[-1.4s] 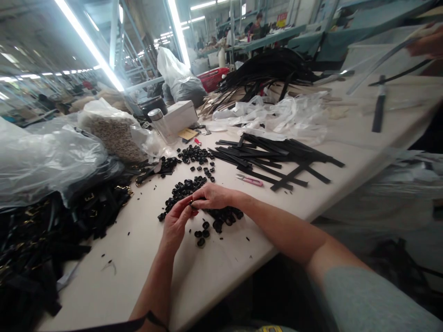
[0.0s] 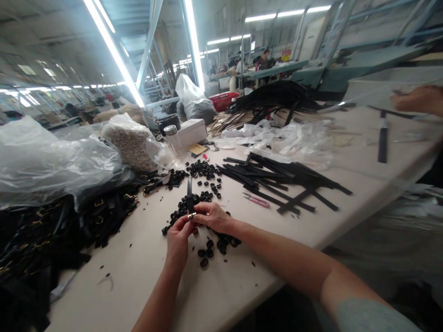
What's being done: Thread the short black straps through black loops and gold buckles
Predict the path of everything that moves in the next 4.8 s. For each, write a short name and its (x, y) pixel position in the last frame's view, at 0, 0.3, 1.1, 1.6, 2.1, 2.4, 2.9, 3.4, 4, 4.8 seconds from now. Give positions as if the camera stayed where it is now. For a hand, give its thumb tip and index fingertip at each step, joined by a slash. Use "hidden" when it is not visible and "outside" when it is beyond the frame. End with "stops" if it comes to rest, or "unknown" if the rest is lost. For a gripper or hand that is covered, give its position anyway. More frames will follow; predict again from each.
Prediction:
short black strap with gold buckle: (190, 198) (182, 198) (206, 173) (211, 169) (206, 169) (187, 195) (181, 199) (178, 203) (177, 206) (173, 212)
small black loop: hidden hidden hidden (205, 184) (199, 182) (180, 215) (186, 214) (188, 213) (193, 214) (186, 214)
left hand: (193, 220)/(192, 218) (197, 222)/(197, 221) (168, 173)/(168, 175) (206, 186)/(205, 185) (202, 190)/(197, 192) (179, 214)/(177, 217) (187, 216)/(184, 218) (187, 216)/(182, 211) (193, 219)/(190, 213) (178, 212)/(178, 211)
right hand: (190, 219)/(189, 219) (191, 216)/(191, 217) (212, 185)/(213, 189) (216, 181)/(216, 185) (211, 185)/(212, 189) (196, 207)/(198, 211) (193, 212)/(195, 216) (194, 217)/(195, 220) (198, 219)/(195, 222) (195, 216)/(197, 220)

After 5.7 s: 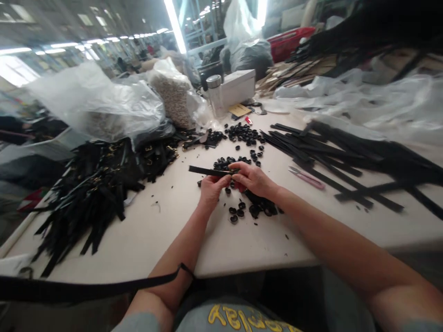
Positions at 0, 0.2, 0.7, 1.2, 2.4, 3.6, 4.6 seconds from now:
short black strap with gold buckle: (213, 172) (216, 172) (141, 168) hidden hidden hidden hidden
short black strap: hidden hidden hidden hidden (233, 167) (251, 144) (239, 176)
left hand: (232, 176)/(229, 175) (229, 173)/(229, 175) (151, 163)/(148, 167) unknown
right hand: (233, 176)/(229, 172) (235, 173)/(230, 164) (249, 161)/(247, 159) (254, 157)/(248, 159) (251, 165)/(252, 170) (257, 148)/(254, 163) (239, 181)/(239, 172)

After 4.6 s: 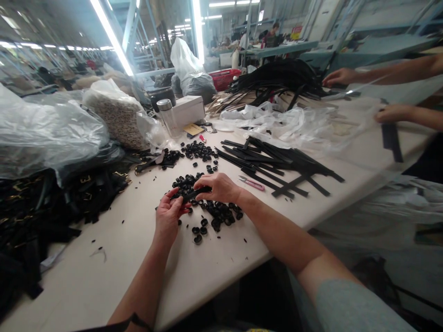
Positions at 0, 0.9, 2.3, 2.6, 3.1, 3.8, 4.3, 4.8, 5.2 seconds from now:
short black strap: (196, 193) (197, 195) (200, 194) (200, 193) (202, 193) (195, 197) (207, 191) (204, 192) (209, 188)
left hand: (183, 197)/(177, 190) (187, 199)/(186, 193) (183, 197)/(179, 196) (184, 198)/(181, 195) (188, 200)/(185, 195) (183, 201)/(183, 206) (182, 196)/(181, 198) (185, 199)/(180, 196) (188, 201)/(185, 198)
right hand: (196, 198)/(196, 190) (195, 197)/(196, 196) (191, 201)/(189, 194) (190, 200)/(190, 194) (191, 198)/(191, 195) (195, 192)/(194, 192) (195, 196)/(199, 194) (189, 203)/(189, 196) (195, 191)/(199, 191)

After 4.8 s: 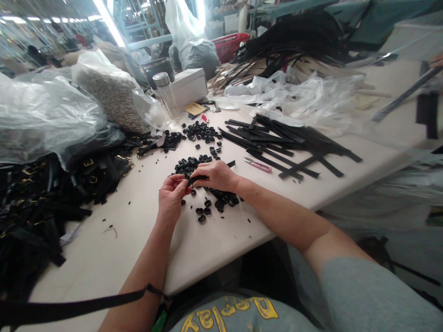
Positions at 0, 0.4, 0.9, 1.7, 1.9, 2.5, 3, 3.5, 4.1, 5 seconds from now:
short black strap: (207, 174) (213, 170) (214, 172) (210, 174) (211, 174) (215, 178) (212, 157) (223, 143) (222, 145) (220, 150)
gold buckle: hidden hidden hidden hidden hidden hidden (210, 174) (210, 174) (210, 174) (193, 179)
small black loop: hidden hidden (193, 190) (190, 178) (192, 179) (193, 182) hidden hidden hidden hidden
left hand: (188, 180)/(182, 178) (191, 183)/(188, 180) (199, 189)/(198, 189) (187, 178)/(185, 181) (190, 180)/(186, 178) (194, 181)/(190, 181) (189, 182)/(185, 178) (249, 205)/(253, 191) (205, 181)/(206, 181) (202, 173)/(206, 175)
right hand: (192, 185)/(192, 178) (198, 173)/(202, 173) (198, 175)/(201, 174) (194, 177)/(198, 177) (194, 180)/(197, 179) (192, 184)/(189, 177) (208, 155)/(212, 159) (221, 142)/(223, 147) (219, 146)/(220, 149) (217, 148)/(218, 151)

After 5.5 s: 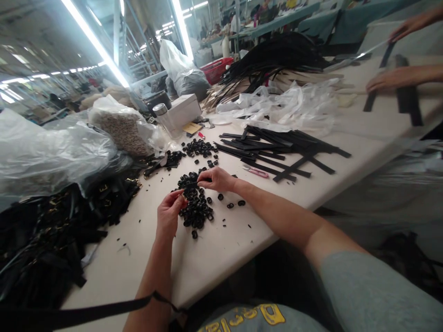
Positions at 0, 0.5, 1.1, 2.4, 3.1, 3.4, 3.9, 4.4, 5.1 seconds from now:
short black strap: (210, 180) (200, 189) (200, 189) (200, 189) (200, 191) (200, 192) (201, 193) (207, 194) (202, 192)
gold buckle: (183, 196) (182, 193) (180, 191) (187, 190) (191, 191) (189, 193) (187, 192) (183, 190) (190, 190)
right hand: (200, 184)/(199, 184) (196, 193)/(194, 194) (201, 196)/(200, 198) (195, 191)/(194, 193) (193, 193)/(192, 195) (195, 195)/(193, 196) (198, 195)/(200, 197) (192, 191)/(195, 193) (195, 191)/(195, 195)

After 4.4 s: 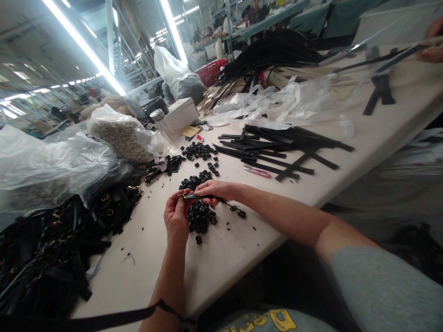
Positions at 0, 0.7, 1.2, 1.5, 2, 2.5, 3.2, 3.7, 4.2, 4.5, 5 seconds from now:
short black strap: (209, 197) (203, 196) (202, 198) (199, 197) (199, 201) (198, 200) (191, 197) (193, 195) (198, 189) (198, 196) (202, 192)
gold buckle: (184, 196) (191, 195) (188, 196) (194, 198) (194, 202) (196, 201) (188, 198) (192, 194) (194, 192) (196, 197) (197, 197)
left hand: (183, 196)/(183, 193) (190, 197)/(186, 191) (187, 198)/(185, 192) (193, 199)/(190, 193) (192, 201)/(190, 193) (195, 202)/(190, 200) (186, 198)/(182, 198) (192, 198)/(189, 197) (185, 200)/(189, 198) (196, 201)/(190, 192) (199, 202)/(197, 200)
right hand: (193, 195)/(197, 198) (196, 195)/(196, 199) (197, 196)/(200, 200) (198, 197)/(200, 201) (196, 204)/(202, 207) (198, 204)/(204, 206) (199, 198)/(201, 202) (197, 199)/(196, 200) (195, 192)/(200, 193) (197, 200)/(200, 201) (198, 192)/(202, 194)

